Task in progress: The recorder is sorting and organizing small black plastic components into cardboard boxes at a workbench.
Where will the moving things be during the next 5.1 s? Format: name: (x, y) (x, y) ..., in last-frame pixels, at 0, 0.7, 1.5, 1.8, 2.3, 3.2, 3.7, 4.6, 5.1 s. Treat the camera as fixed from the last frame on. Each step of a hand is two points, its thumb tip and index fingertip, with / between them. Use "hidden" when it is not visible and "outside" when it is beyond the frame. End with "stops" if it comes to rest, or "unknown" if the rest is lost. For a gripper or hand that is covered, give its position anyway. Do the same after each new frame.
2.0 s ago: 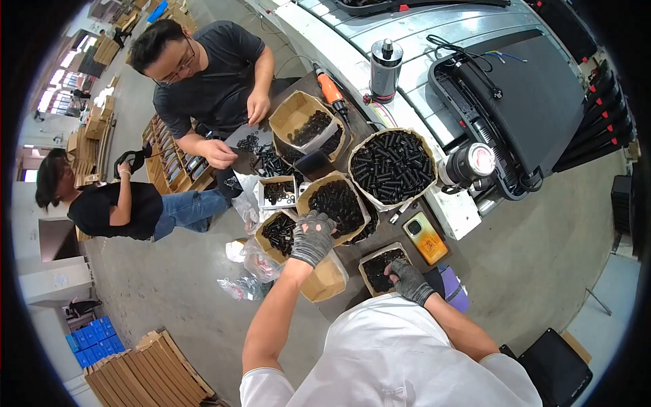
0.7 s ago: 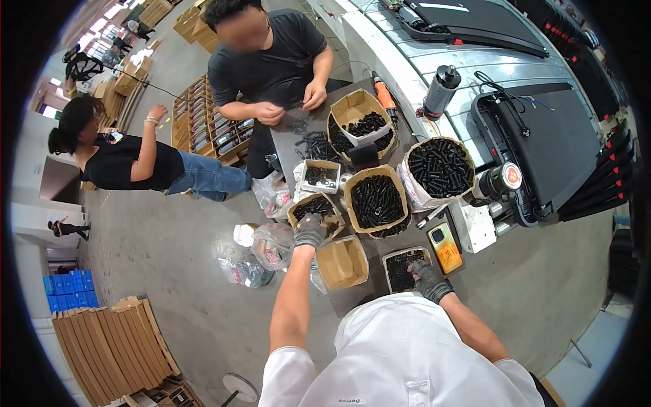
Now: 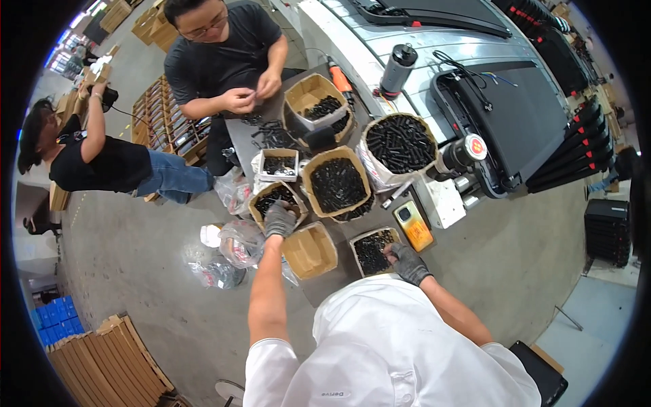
small white carton: (279, 165) (279, 165) (279, 165) (281, 166) (279, 162) (235, 197) (236, 154) (226, 138) (225, 151)
left hand: (288, 210)/(287, 206) (269, 206)/(266, 202) (289, 213)/(285, 208) (293, 207)/(283, 201) (278, 204)/(267, 197) (241, 207)/(225, 204) (249, 157)/(225, 165) (238, 147)/(213, 144) (228, 158)/(222, 158)
right hand: (391, 256)/(387, 252) (368, 269)/(360, 244) (300, 193)/(296, 188) (286, 162)/(285, 149) (285, 146)/(285, 144) (289, 259)/(278, 247) (351, 263)/(348, 258) stops

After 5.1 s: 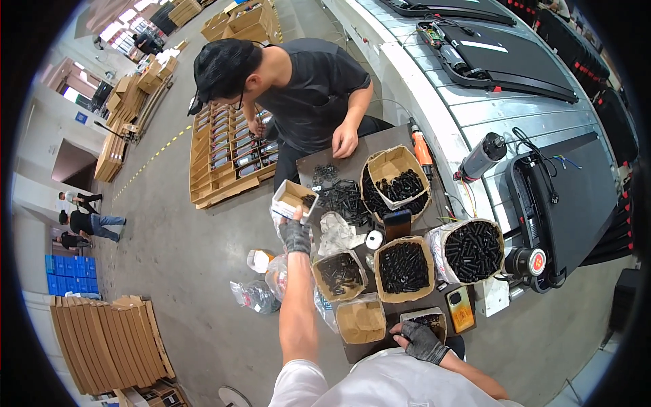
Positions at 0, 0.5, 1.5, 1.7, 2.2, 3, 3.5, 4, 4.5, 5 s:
small white carton: (294, 199) (329, 267) (333, 287) (329, 274) (351, 301) (428, 338) (422, 339) (369, 318) (329, 234) (344, 222)
left hand: (297, 209)/(289, 205) (335, 290)/(321, 264) (336, 311)/(317, 292) (333, 294)/(314, 276) (355, 335)/(337, 305) (404, 346)/(420, 341) (401, 348)/(414, 340) (361, 338)/(350, 311) (319, 246)/(321, 237) (320, 239)/(318, 235)
right hand: (397, 339)/(395, 333) (365, 293)/(351, 282) (333, 310)/(333, 302) (329, 293)/(329, 284) (352, 325)/(350, 316) (420, 351)/(419, 337) (431, 344)/(434, 329) (424, 337)/(425, 320) (415, 336)/(411, 320) (421, 332)/(419, 325)

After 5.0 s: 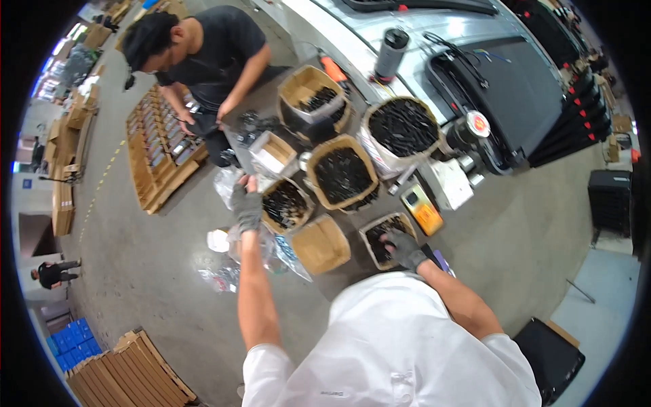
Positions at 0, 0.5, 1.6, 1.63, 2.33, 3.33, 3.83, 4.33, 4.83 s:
small white carton: (273, 154) (273, 154) (273, 154) (273, 154) (273, 154) (273, 154) (273, 154) (284, 165) (278, 165)
cardboard box of black bolts: (286, 206) (286, 206) (279, 203) (279, 203) (287, 210) (312, 246) (308, 242) (315, 240) (326, 235)
empty brown cardboard box: (319, 245) (319, 245) (319, 245) (319, 245) (309, 265) (285, 54) (275, 66) (282, 66) (282, 66)
left hand: (250, 178)/(249, 178) (317, 256)/(312, 242) (300, 213)/(288, 198) (298, 214)/(286, 200) (278, 233)/(275, 232) (308, 270)/(301, 268) (304, 264)/(299, 263) (314, 263)/(308, 258) (319, 256)/(315, 252)
right hand: (389, 246)/(384, 239) (383, 261)/(375, 233) (391, 247)/(383, 243) (388, 248)/(381, 243) (344, 280)/(343, 277) (297, 62)/(295, 63) (275, 78)/(270, 77) (296, 179)/(297, 178) (346, 238)/(342, 227)

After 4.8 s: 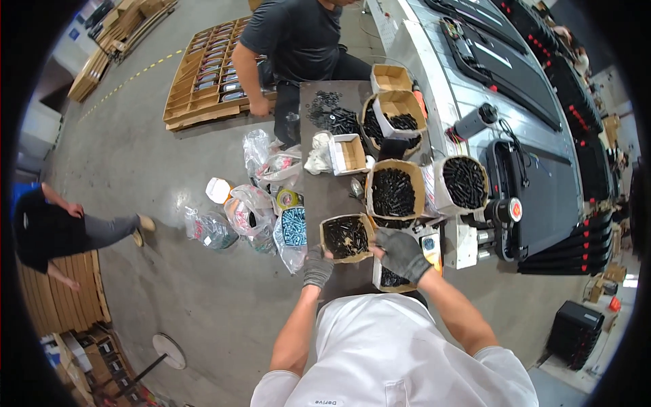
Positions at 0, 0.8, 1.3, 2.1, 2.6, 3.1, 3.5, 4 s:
cardboard box of black washers: (394, 274) (391, 250) (397, 253) stops
small black bolt: hidden hidden hidden (342, 231) (355, 242) hidden hidden hidden
left hand: (328, 252)/(325, 248) (349, 234)/(349, 227) (349, 243)/(349, 235) (342, 234)/(344, 232) (355, 246)/(357, 238) (361, 246)/(362, 251) (366, 257)/(365, 250) (377, 261)/(372, 253)
right hand: (374, 247)/(375, 237) (408, 260)/(413, 247) (379, 256)/(377, 239) (386, 251)/(382, 246) (357, 254)/(354, 249) (364, 250)/(358, 249) (371, 254)/(371, 246) (380, 257)/(382, 254)

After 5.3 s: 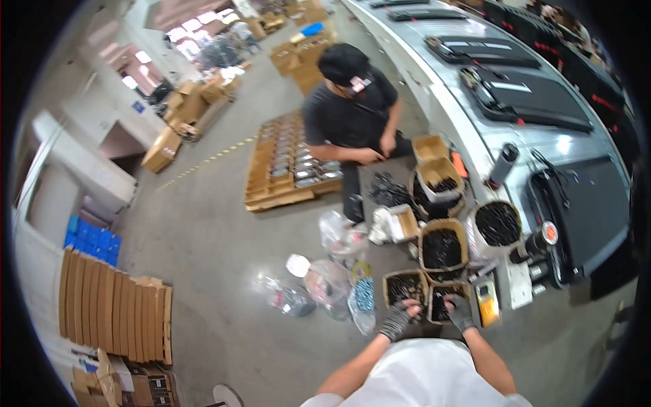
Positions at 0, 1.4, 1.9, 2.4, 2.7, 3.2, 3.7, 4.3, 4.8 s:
small black bolt: hidden (421, 304) (426, 300) (434, 298) (436, 296) (435, 295) (435, 296) (431, 295) (436, 295)
left hand: (415, 307)/(415, 304) (419, 304)/(420, 300) (423, 300)/(423, 295) (431, 298)/(430, 292) stops

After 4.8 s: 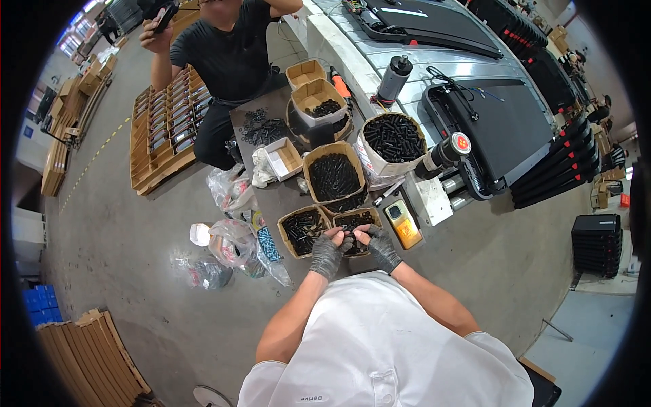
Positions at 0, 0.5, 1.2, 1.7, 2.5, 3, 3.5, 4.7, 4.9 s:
left hand: (340, 233)/(340, 228) (337, 234)/(342, 233) (348, 237)/(352, 238) (347, 236)/(352, 235) (340, 237)/(345, 237) (340, 237)/(345, 237) (342, 237)/(347, 238) stops
right hand: (358, 233)/(356, 229) (367, 233)/(360, 225) (362, 233)/(356, 230) (363, 231)/(357, 229) (374, 241)/(360, 228) (369, 232)/(360, 228) (370, 227)/(362, 234) (362, 233)/(360, 231) (355, 239)/(354, 232)

